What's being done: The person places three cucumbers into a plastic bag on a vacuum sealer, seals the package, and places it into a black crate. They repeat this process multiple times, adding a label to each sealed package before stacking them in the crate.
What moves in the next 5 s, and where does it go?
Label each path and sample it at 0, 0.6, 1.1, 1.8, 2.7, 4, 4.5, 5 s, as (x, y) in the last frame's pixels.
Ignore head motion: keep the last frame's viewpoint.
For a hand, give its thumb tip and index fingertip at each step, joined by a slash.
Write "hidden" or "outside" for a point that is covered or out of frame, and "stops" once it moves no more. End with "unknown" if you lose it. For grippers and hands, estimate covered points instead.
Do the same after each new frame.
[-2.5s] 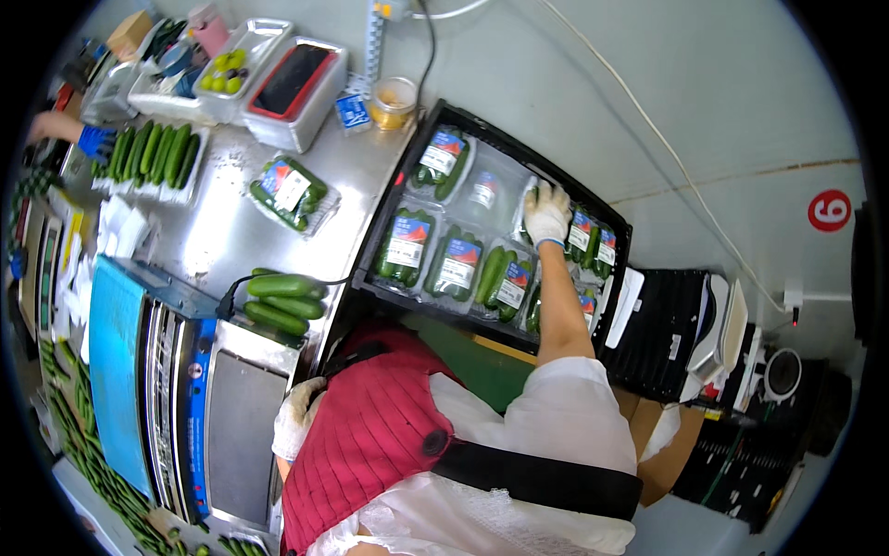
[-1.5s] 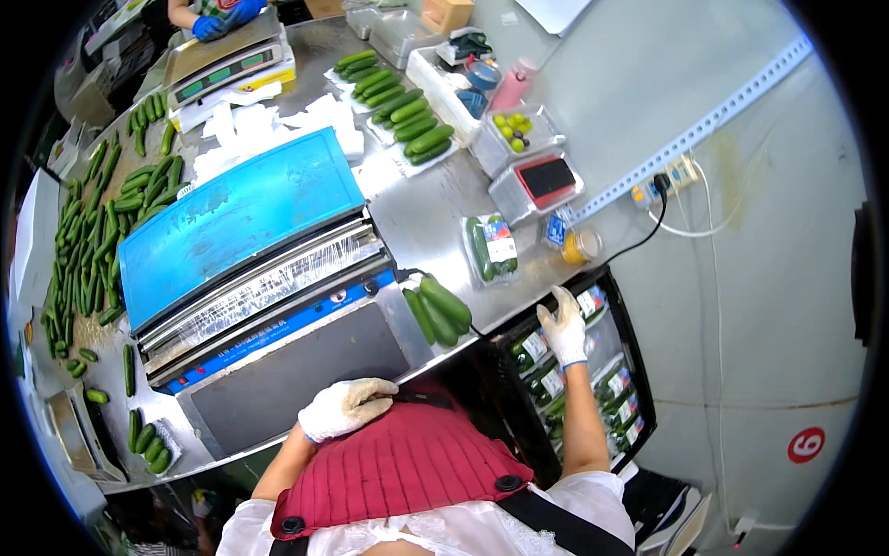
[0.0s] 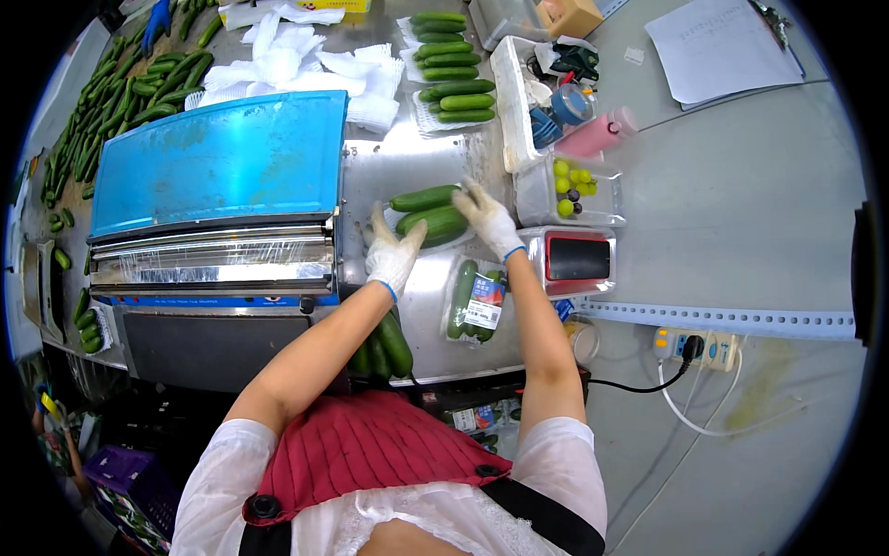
clear plastic tray of cucumbers: (432, 222) (456, 209) (436, 184) (231, 161) (238, 170) (238, 170) (238, 170) (230, 163)
green cucumber: (424, 199) (462, 171) (432, 142) (186, 140) (128, 180) (219, 124) (194, 139) (171, 144)
green cucumber: (433, 222) (481, 207) (451, 192) (195, 164) hidden (268, 88) (224, 110) (234, 147)
left hand: (426, 226)/(374, 203) (435, 236)/(398, 170) (396, 240)/(333, 152) (159, 148)/(157, 126) (114, 163)/(101, 138) (189, 140)/(196, 130) (183, 119)/(194, 114) (157, 210)/(149, 187)
right hand: (453, 201)/(467, 180) (499, 182)/(475, 168) (484, 158)/(475, 141) (199, 137)/(230, 115) (138, 214)/(158, 168) (242, 137)/(260, 106) (211, 144)/(227, 111) (216, 185)/(234, 151)

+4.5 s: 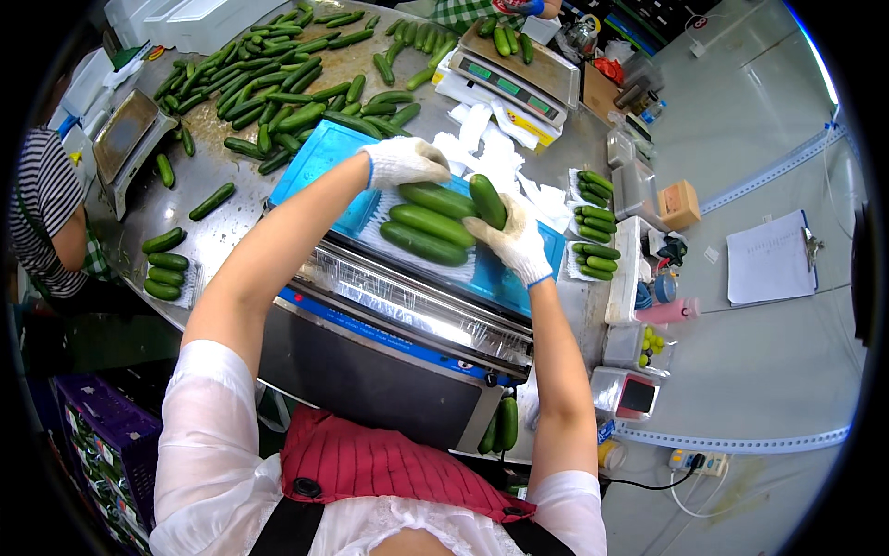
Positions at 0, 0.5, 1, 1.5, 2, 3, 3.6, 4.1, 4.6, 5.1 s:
clear plastic tray of cucumbers: (425, 232) (432, 229) (433, 226) (435, 226) (436, 226) (438, 225) (432, 227) (437, 226) (443, 233) (443, 233)
green cucumber: (438, 199) (440, 198) (440, 198) (441, 199) (439, 198) (442, 198) (440, 201) (447, 202) (458, 211) (458, 211)
green cucumber: (488, 202) (499, 244) (474, 242) (471, 242) (480, 235) (439, 225) (432, 227) (441, 231) (446, 238) (447, 235)
left hand: (444, 179)/(440, 175) (398, 245)/(386, 214) (402, 247)/(391, 224) (414, 231)/(398, 228) (400, 238)/(391, 223) (398, 222)/(398, 195) (387, 193)/(372, 203) (427, 225)/(436, 203) (428, 270)/(467, 217) (428, 271)/(468, 217)
right hand: (469, 222)/(482, 200) (474, 264)/(490, 244) (454, 267)/(470, 250) (451, 268)/(470, 252) (468, 251)/(490, 238) (456, 252)/(478, 221) (487, 224)/(487, 224) (475, 226)/(474, 223) (445, 269)/(466, 270) (489, 249)/(490, 254)

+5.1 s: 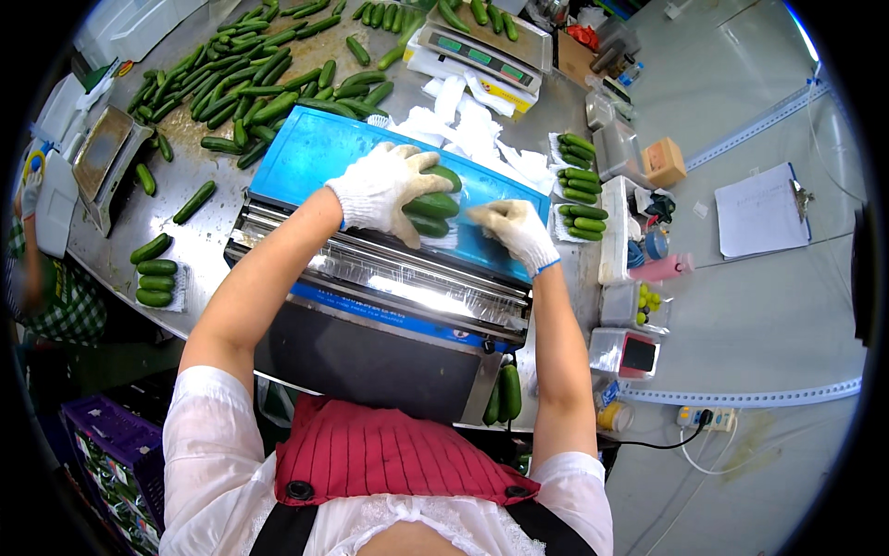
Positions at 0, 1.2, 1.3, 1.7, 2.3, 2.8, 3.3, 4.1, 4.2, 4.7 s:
clear plastic tray of cucumbers: (424, 204) (409, 198) (410, 194) (409, 195) (409, 195) (409, 195) (408, 198) (393, 368) (387, 390) (392, 410)
green cucumber: (436, 179) (410, 167) (414, 168) (417, 170) (417, 170) (417, 170) (415, 172) (395, 338) (389, 367) (400, 400)
green cucumber: (428, 204) (406, 192) (408, 193) (410, 194) (410, 194) (410, 194) (408, 197) (394, 372) (387, 399) (387, 437)
clear cling film: hidden hidden hidden (405, 281) (403, 317) (418, 165) (408, 205) (393, 358) (387, 385) (391, 402)
left hand: (411, 242)/(447, 184) (361, 154)/(361, 147) (348, 165)/(347, 156) (312, 243)/(282, 244) (303, 280)/(281, 304) (374, 102)/(373, 96) (381, 211)/(345, 165) (333, 367)/(318, 326) (331, 372)/(325, 336) (344, 373)/(354, 364)
right hand: (472, 214)/(473, 219) (413, 181)/(421, 156) (446, 182)/(458, 154) (505, 307)/(542, 275) (505, 345)/(485, 331) (505, 137)/(498, 131) (459, 190)/(460, 222) (450, 358)/(435, 355) (443, 378)/(429, 372) (397, 375)/(394, 383)

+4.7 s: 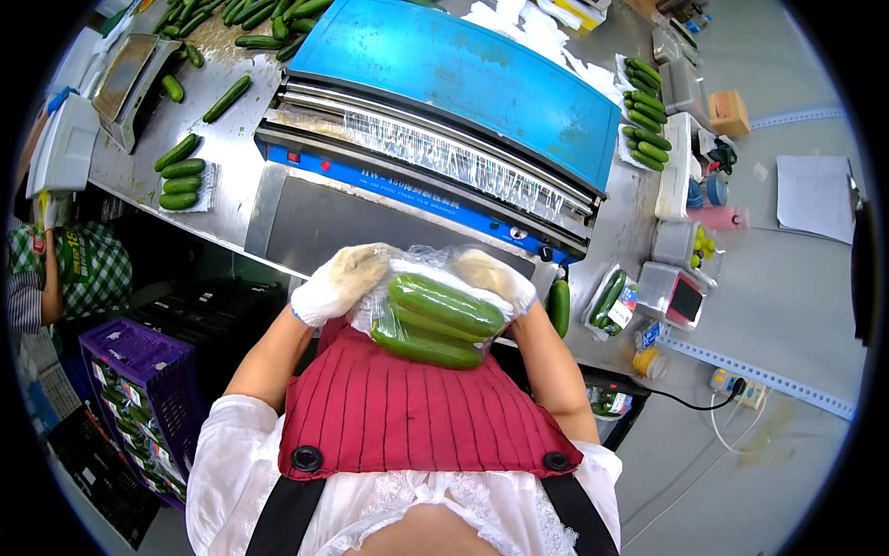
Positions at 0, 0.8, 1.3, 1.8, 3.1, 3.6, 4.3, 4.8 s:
clear plastic tray of cucumbers: (433, 314) (444, 287) (463, 281) (480, 331) (590, 431) (592, 428) (591, 431) (592, 435)
green cucumber: (446, 302) (472, 282) (490, 269) hidden hidden hidden hidden hidden
green cucumber: (425, 345) (441, 317) (452, 298) hidden hidden hidden hidden hidden
clear cling film: (433, 306) (445, 287) (463, 280) (485, 337) hidden hidden hidden hidden
left hand: (384, 267)/(395, 260) (429, 239)/(452, 227) (369, 243)/(433, 246) (461, 276)/(477, 282) (486, 353)/(490, 350) (483, 359)/(488, 357) (479, 385)/(486, 380) (482, 390)/(488, 385)
right hand: (443, 274)/(438, 284) (483, 276)/(444, 268) (493, 327)/(510, 316) (457, 392)/(536, 344) (591, 422)/(601, 442) (590, 421)/(602, 433) (612, 437)/(612, 438) (611, 447)/(611, 447)

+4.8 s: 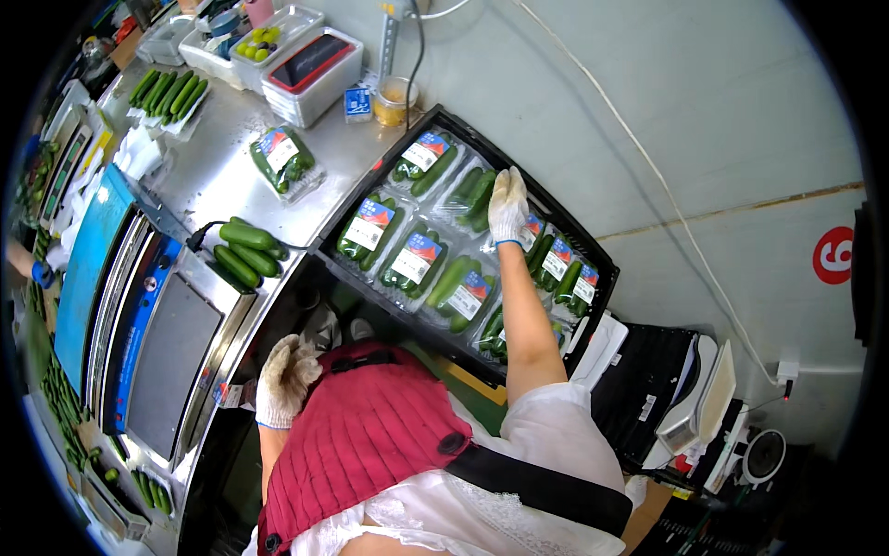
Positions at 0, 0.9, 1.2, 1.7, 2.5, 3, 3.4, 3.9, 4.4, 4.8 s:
label backing strip: hidden (239, 386) (259, 401) (285, 354) (275, 347) (287, 354) (289, 357) (296, 364) (277, 362) (259, 377)
blue, red and white label sticker: hidden hidden (259, 406) (275, 345) (488, 194) stops
blue, red and white label sticker: hidden hidden hidden hidden (276, 343) (292, 354) (291, 357) (297, 362) (280, 360) (263, 374)
left hand: (284, 351)/(295, 339) (242, 397)/(239, 399) (235, 392)/(244, 390) (285, 359)/(285, 348) (279, 364)/(270, 349) (287, 361)/(287, 357) (285, 362)/(277, 343) (277, 353)/(274, 337) (272, 354)/(266, 336) (246, 375)/(235, 344)
right hand: (504, 174)/(514, 170) (439, 161)/(451, 138) (411, 208)/(410, 186) (291, 340)/(292, 333) (494, 187)/(498, 199) (465, 193)/(478, 180) (416, 200)/(443, 174) (310, 372)/(312, 364) (291, 363)/(289, 329) (257, 370)/(252, 356)

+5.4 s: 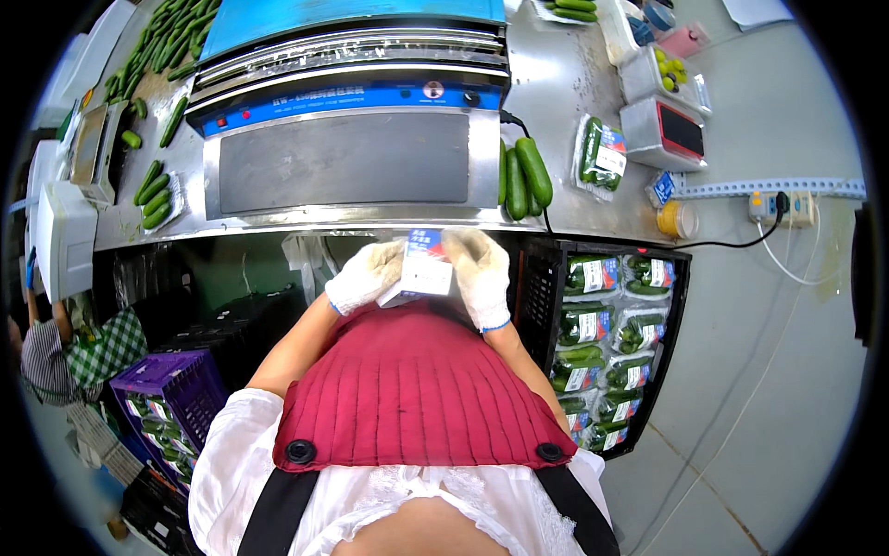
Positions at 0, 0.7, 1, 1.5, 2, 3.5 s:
blue, red and white label sticker: (426, 263) (347, 238) (344, 240) (333, 226) (353, 236) (353, 236)
left hand: (408, 262)/(420, 256) (340, 240)/(341, 253) (334, 229)/(337, 241) (304, 211)/(315, 222) (332, 216)/(327, 218) (473, 280)/(468, 276)
right hand: (446, 242)/(445, 237) (397, 247)/(396, 228) (353, 247)/(349, 216) (433, 264)/(436, 230) (476, 304)/(483, 290) (552, 373)/(576, 371)

